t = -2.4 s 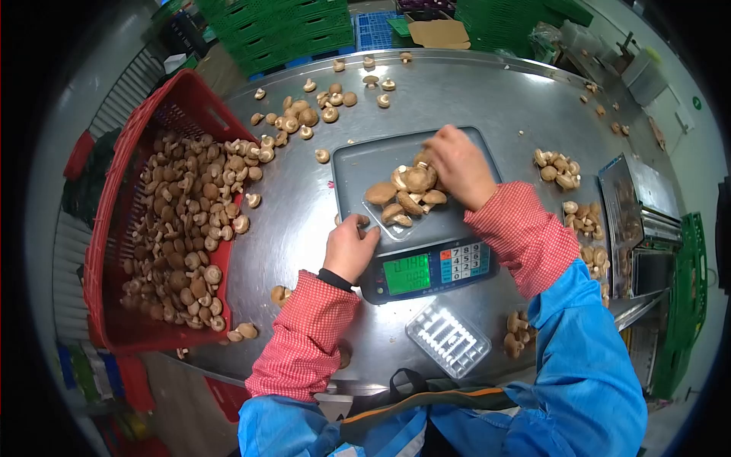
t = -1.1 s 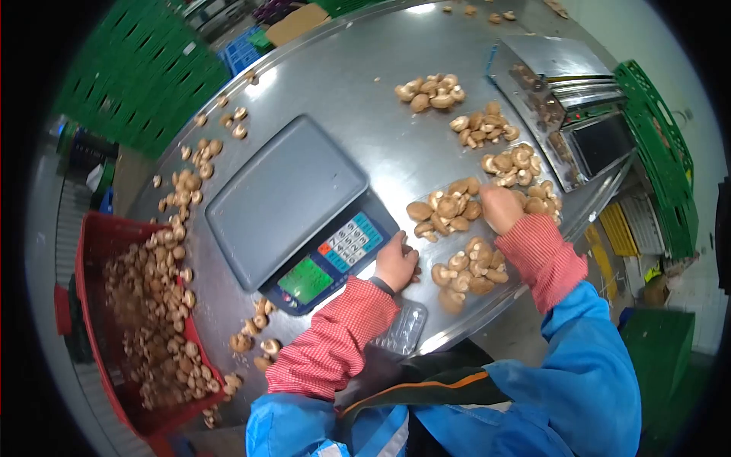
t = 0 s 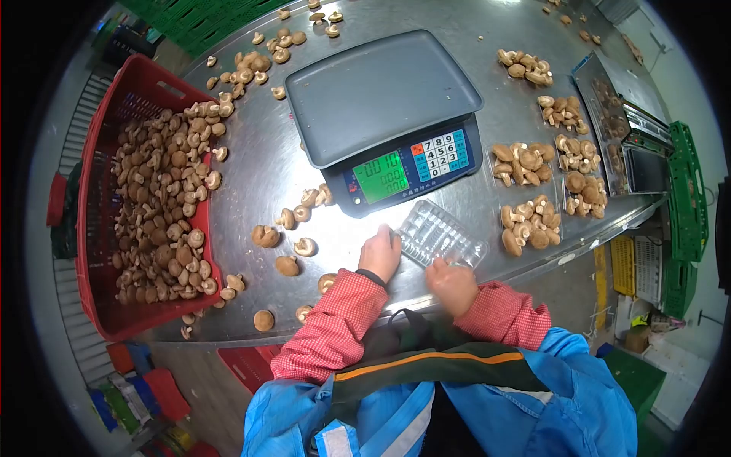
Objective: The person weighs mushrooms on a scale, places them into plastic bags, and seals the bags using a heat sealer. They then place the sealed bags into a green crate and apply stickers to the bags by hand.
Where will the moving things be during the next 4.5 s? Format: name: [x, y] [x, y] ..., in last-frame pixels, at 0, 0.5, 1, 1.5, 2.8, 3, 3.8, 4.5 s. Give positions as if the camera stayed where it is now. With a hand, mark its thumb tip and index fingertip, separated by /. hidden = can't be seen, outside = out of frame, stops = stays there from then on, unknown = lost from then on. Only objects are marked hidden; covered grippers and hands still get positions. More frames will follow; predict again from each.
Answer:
clear plastic tray: [440, 238] [441, 236] [442, 235] [442, 235] [356, 235] [350, 233] [311, 296] [297, 240]
left hand: [396, 237]/[388, 236] [398, 237]/[389, 236] [398, 237]/[389, 239] [399, 237]/[389, 238] [317, 262]/[327, 239] [312, 267]/[319, 251] [265, 283]/[269, 278] [307, 275]/[271, 247]
right hand: [436, 277]/[438, 277] [439, 273]/[440, 273] [439, 270]/[441, 269] [438, 274]/[437, 274] [317, 269]/[319, 270] [310, 267]/[318, 266] [326, 284]/[313, 281] [293, 263]/[295, 265]

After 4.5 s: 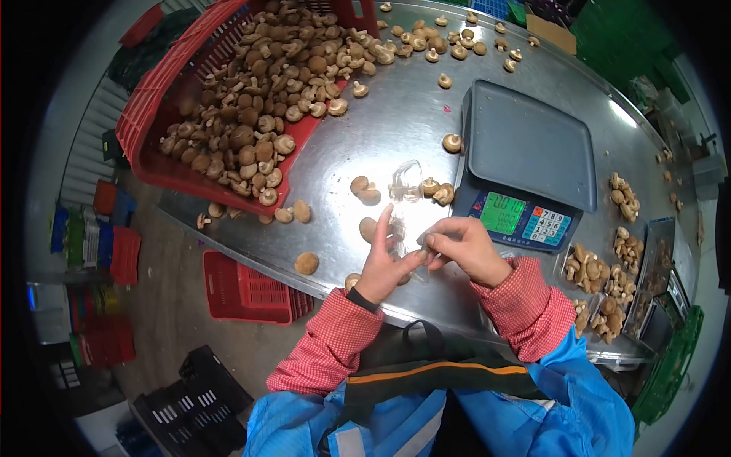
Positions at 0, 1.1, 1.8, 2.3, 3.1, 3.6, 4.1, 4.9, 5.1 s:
clear plastic tray: [408, 217] [408, 227] [405, 232] [397, 233] stops
left hand: [421, 256]/[389, 208] [415, 260]/[394, 219] [386, 247]/[367, 224] [374, 223]/[389, 217] [370, 222]/[383, 213] [378, 223]/[394, 215] [376, 226]/[386, 215] stops
right hand: [429, 240]/[422, 241] [425, 245]/[418, 248] [418, 252]/[414, 257] [408, 247]/[401, 252] [410, 245]/[402, 249] [411, 245]/[402, 248] [410, 246]/[404, 251] stops

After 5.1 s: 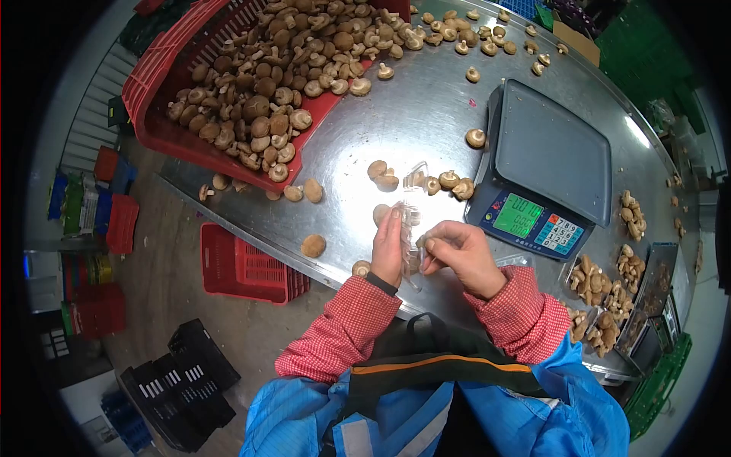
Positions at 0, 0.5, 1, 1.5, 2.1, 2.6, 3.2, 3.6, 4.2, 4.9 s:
clear plastic tray: [413, 223] [422, 228] [438, 224] [421, 164] [381, 83] [384, 104] [399, 138] [413, 160] [547, 149] [550, 149]
clear plastic tray: [407, 234] [383, 240] [409, 252] [435, 264] stops
handful of brown mushrooms: hidden hidden hidden hidden [297, 66] [365, 88] [398, 122] [413, 155] [552, 141] [554, 147]
left hand: [395, 214]/[406, 204] [347, 218]/[355, 208] [337, 217]/[337, 192] [345, 113]/[327, 93] [319, 82]/[304, 45] [382, 96]/[359, 72] [407, 167]/[404, 117] [391, 143]/[367, 104] [552, 137]/[547, 110] [454, 236]/[463, 217]
right hand: [428, 243]/[423, 245] [455, 249]/[456, 247] [463, 238]/[469, 237] [411, 140]/[408, 134] [396, 76]/[396, 75] [403, 86]/[399, 92] [432, 114]/[407, 115] [449, 135]/[426, 138] [583, 152]/[563, 156] [595, 183]/[603, 178]

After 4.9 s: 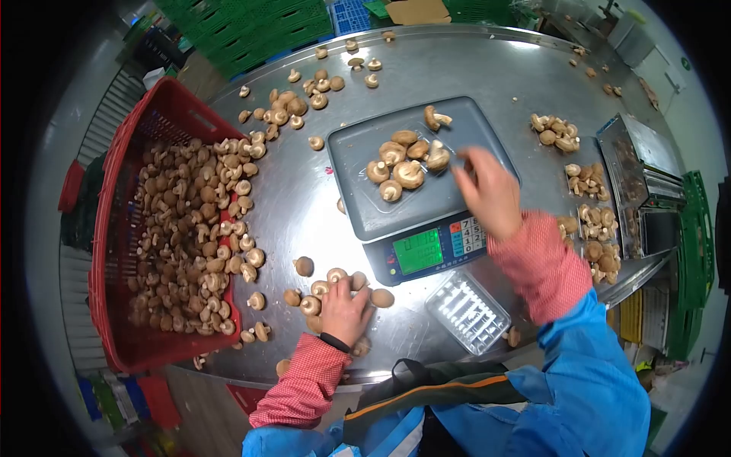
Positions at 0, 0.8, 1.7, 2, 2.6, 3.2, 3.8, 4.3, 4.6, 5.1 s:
large brown mushroom: [513, 336] [513, 336] [493, 213] [380, 172] stops
brown mushroom with long stem: [435, 118] [435, 118] [435, 118] [435, 118] [438, 122] [435, 138] stops
small brown mushroom: [383, 298] [383, 298] [383, 298] [383, 298] [383, 298] [383, 298] [382, 285] [367, 238] [357, 204] [349, 168]
left hand: [370, 308]/[366, 290] [407, 175]/[418, 168] [358, 229]/[360, 222] [358, 225]/[358, 217] [400, 177]/[361, 140] [302, 231]/[288, 215] [326, 273]/[320, 260] [335, 253]/[332, 239] [350, 222]/[337, 199] [348, 172]/[339, 159]
right hand: [454, 175]/[460, 160] [543, 180]/[545, 181] [499, 225]/[507, 213] [385, 169]/[399, 162] [450, 120]/[444, 121] [438, 235]/[440, 231] [390, 298]/[386, 281] [373, 177]/[364, 167] [461, 126]/[459, 118] [467, 142]/[467, 139]

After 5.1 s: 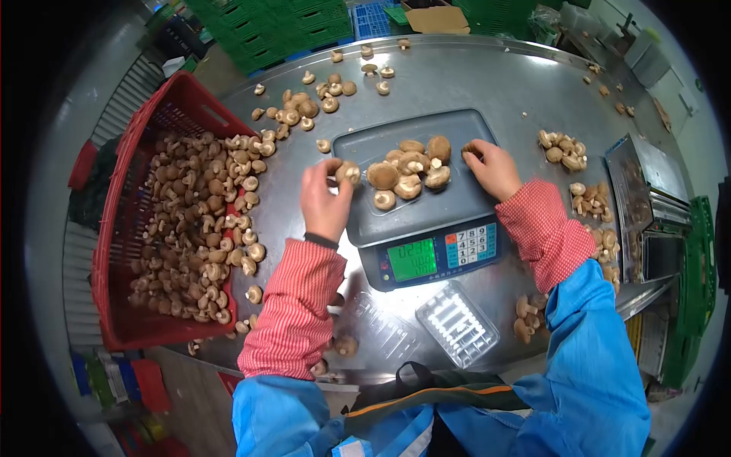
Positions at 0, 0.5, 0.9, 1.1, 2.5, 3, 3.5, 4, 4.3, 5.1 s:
clear plastic tray: [410, 174] [426, 180] [430, 189] [432, 189] [427, 189] [553, 261] [662, 238] [672, 181] [662, 176] [670, 180]
handful of brown mushrooms: [410, 173] [428, 178] [432, 187] [434, 188] [431, 188] [559, 261] [666, 238] [673, 181] [663, 176] [671, 180]
large brown mushroom: [383, 175] [404, 186] [406, 196] [407, 195] [392, 196] [526, 258] [656, 234] [668, 174] [658, 172] [668, 175]
brown mushroom with long stem: [439, 149] [451, 148] [458, 161] [458, 160] [461, 165] [585, 254] [675, 236] [681, 179] [671, 173] [679, 177]
small brown mushroom: [347, 174] [373, 175] [378, 182] [380, 165] hidden hidden hidden hidden hidden hidden
left hand: [346, 177]/[339, 164] [369, 186]/[360, 164] [373, 191]/[366, 172] [375, 176]/[369, 158] [389, 210]/[381, 199] [512, 268]/[507, 250] [647, 237]/[643, 224] [660, 180]/[654, 167] [652, 177]/[646, 167] [664, 208]/[666, 205]
right hand: [467, 154]/[469, 152] [467, 151]/[469, 150] [473, 171]/[475, 168] [475, 169]/[480, 163] [473, 178]/[474, 173] [585, 272]/[584, 269] [677, 250]/[674, 250] [683, 191]/[682, 192] [673, 185]/[671, 184] [685, 216]/[687, 214]

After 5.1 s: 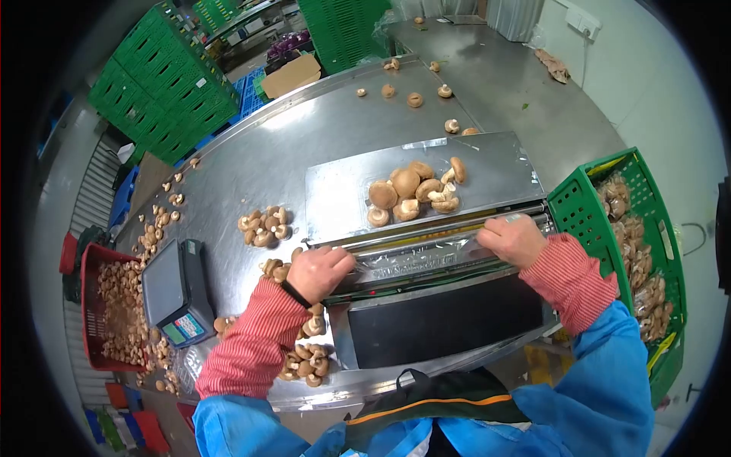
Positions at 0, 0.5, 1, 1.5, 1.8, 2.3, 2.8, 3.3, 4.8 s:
clear plastic tray: [413, 193] [413, 193] [416, 196] [421, 258] [424, 331] [420, 333] [398, 335] [396, 336] [390, 339]
handful of brown mushrooms: [411, 192] [411, 192] [414, 193] [417, 256] [422, 330] [421, 332] [399, 334] [397, 335] [391, 338]
large brown mushroom: [383, 194] [383, 194] [381, 198] [383, 257] [393, 334] [391, 343] [371, 352] [370, 352] [363, 354]
brown mushroom with long stem: [456, 170] [456, 170] [461, 181] [486, 237] [475, 319] [466, 318] [437, 311] [433, 313] [424, 321]
sheet of clear cling film: [413, 258] [404, 157] [406, 192] [414, 255] [418, 327] [420, 326] [398, 329] [398, 331] [388, 333]
left hand: [342, 269]/[346, 262] [325, 114]/[330, 115] [352, 193]/[346, 194] [348, 249]/[354, 261] [356, 323]/[360, 328] [355, 336]/[356, 343] [343, 345]/[345, 352] [344, 346]/[344, 348] [331, 345]/[335, 349]
right hand: [489, 241]/[488, 238] [478, 93]/[478, 99] [446, 163]/[447, 169] [470, 208]/[469, 218] [466, 293]/[462, 298] [489, 309]/[487, 312] [459, 306]/[454, 310] [456, 294]/[451, 306] [439, 313]/[445, 310]

